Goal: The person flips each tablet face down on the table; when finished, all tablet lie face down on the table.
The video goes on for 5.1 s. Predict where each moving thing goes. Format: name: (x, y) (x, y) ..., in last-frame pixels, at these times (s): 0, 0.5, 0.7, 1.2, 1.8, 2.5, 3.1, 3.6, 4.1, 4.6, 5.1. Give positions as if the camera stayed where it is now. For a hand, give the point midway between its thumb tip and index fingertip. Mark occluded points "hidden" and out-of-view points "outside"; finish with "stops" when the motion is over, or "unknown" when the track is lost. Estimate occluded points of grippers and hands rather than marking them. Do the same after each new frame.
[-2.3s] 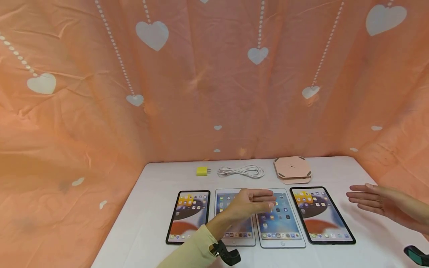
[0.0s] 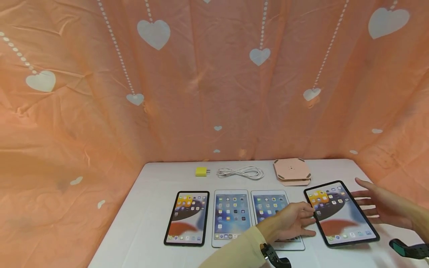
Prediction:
large gray tablet with black bezel: (340, 213) (338, 209) (336, 209) (326, 209) (313, 211) (318, 214) (330, 218) (330, 232) stops
left hand: (312, 208) (319, 190) (319, 185) (316, 178) (297, 176) (289, 183) (299, 192) (298, 193) (267, 189) (246, 193) (249, 199)
right hand: (353, 189) (342, 180) (336, 179) (324, 179) (318, 198) (326, 196) (338, 198) (338, 197) (325, 191) (311, 192) (296, 194)

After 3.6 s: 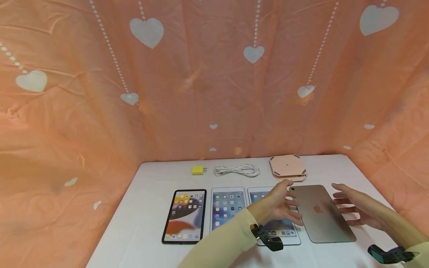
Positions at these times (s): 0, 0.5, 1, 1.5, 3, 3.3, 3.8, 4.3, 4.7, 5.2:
gold tablet with white bezel: (275, 223) (275, 223) (275, 223) (275, 223) (301, 211) (298, 211) (290, 210) (280, 213) (272, 211) (269, 213)
left hand: (294, 189) (263, 185) (243, 190) (246, 196) (274, 197) (279, 186) (285, 177) (275, 177) (262, 179) (252, 186)
right hand: (333, 192) (319, 187) (306, 188) (292, 190) (312, 183) (307, 182) (293, 178) (278, 180) (283, 188) (286, 195)

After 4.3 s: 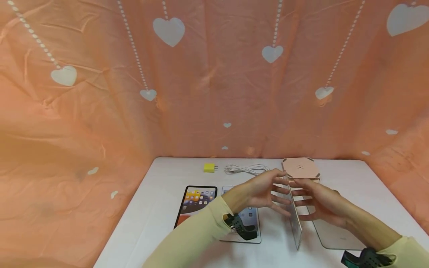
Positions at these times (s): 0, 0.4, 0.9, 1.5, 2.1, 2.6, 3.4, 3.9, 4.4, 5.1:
gold tablet with white bezel: (294, 212) (285, 211) (282, 213) (286, 216) stops
gold tablet with white bezel: (242, 216) (242, 216) (242, 216) (242, 216) (242, 216) (242, 216) (242, 216) (241, 212) (262, 210) (250, 208)
left hand: (288, 178) (275, 179) (264, 186) (264, 195) (255, 196) (220, 195) (217, 193) (228, 196) (244, 199) (249, 180)
right hand: (291, 182) (296, 190) (298, 197) (301, 196) (301, 191) (283, 192) (262, 195) (262, 193) (273, 187) (254, 182)

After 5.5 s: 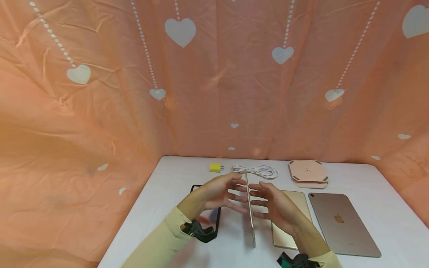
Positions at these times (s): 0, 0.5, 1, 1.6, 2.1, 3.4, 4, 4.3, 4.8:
gold tablet with white bezel: (250, 208) (241, 210) (242, 213) (246, 215) (245, 219) stops
small gray tablet with black bezel: (206, 215) (206, 215) (206, 215) (206, 215) (206, 215) (206, 215) (208, 208) (221, 207) (224, 206)
left hand: (243, 181) (226, 184) (222, 191) (226, 196) (216, 195) (182, 193) (194, 193) (205, 195) (224, 182)
right hand: (252, 184) (258, 194) (261, 197) (263, 197) (262, 194) (221, 194) (226, 191) (235, 188) (234, 184)

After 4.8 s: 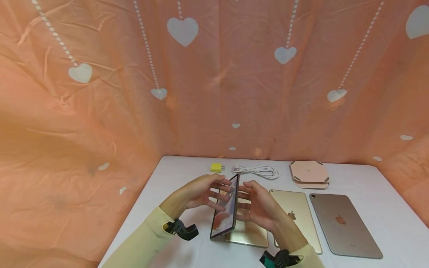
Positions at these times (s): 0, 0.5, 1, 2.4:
small gray tablet with black bezel: (226, 206) (218, 204) (206, 204) (203, 211)
left hand: (225, 182) (219, 177) (202, 176) (189, 198)
right hand: (235, 185) (222, 181) (212, 183) (222, 195)

